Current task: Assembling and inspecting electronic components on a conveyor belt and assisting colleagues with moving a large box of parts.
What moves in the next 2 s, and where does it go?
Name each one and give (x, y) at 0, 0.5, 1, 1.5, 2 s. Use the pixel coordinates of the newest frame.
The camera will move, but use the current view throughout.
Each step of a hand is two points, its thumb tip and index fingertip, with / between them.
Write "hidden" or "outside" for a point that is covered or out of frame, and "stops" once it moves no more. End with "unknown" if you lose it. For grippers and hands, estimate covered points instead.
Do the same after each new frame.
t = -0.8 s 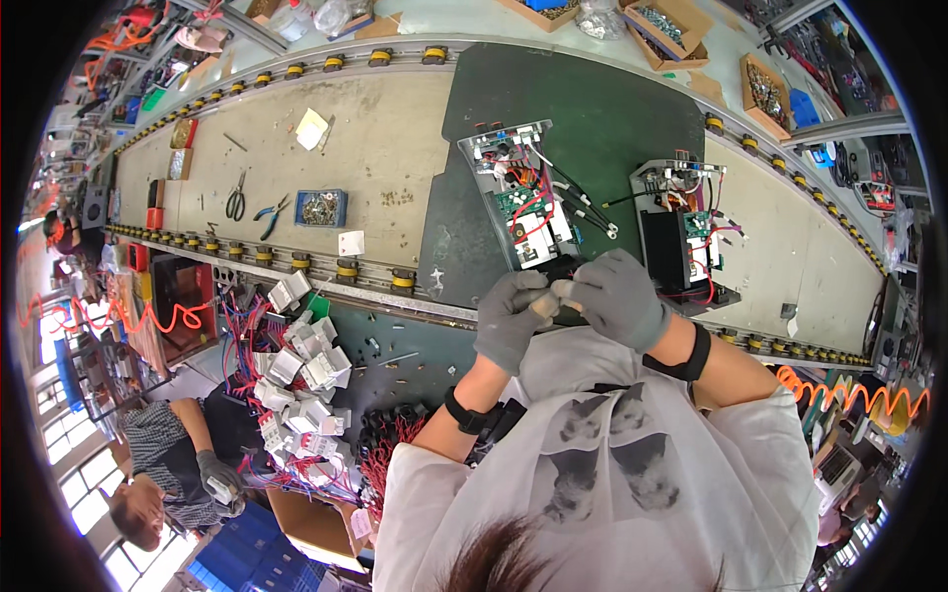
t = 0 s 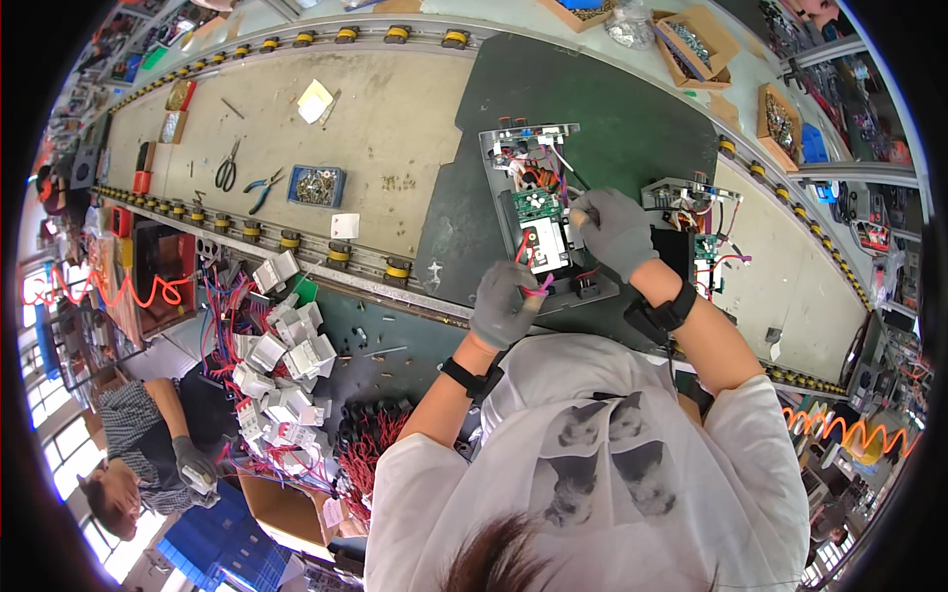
red wire with purple connector: (529, 287) (541, 292) (550, 291) (559, 287) (593, 256)
black cable bundle: (576, 204) (572, 192) (579, 188) (585, 179) (590, 167)
right hand: (581, 215)/(583, 212) (570, 204)/(583, 204) (575, 202)/(593, 203) (570, 194)/(591, 192) (630, 254)/(628, 246)

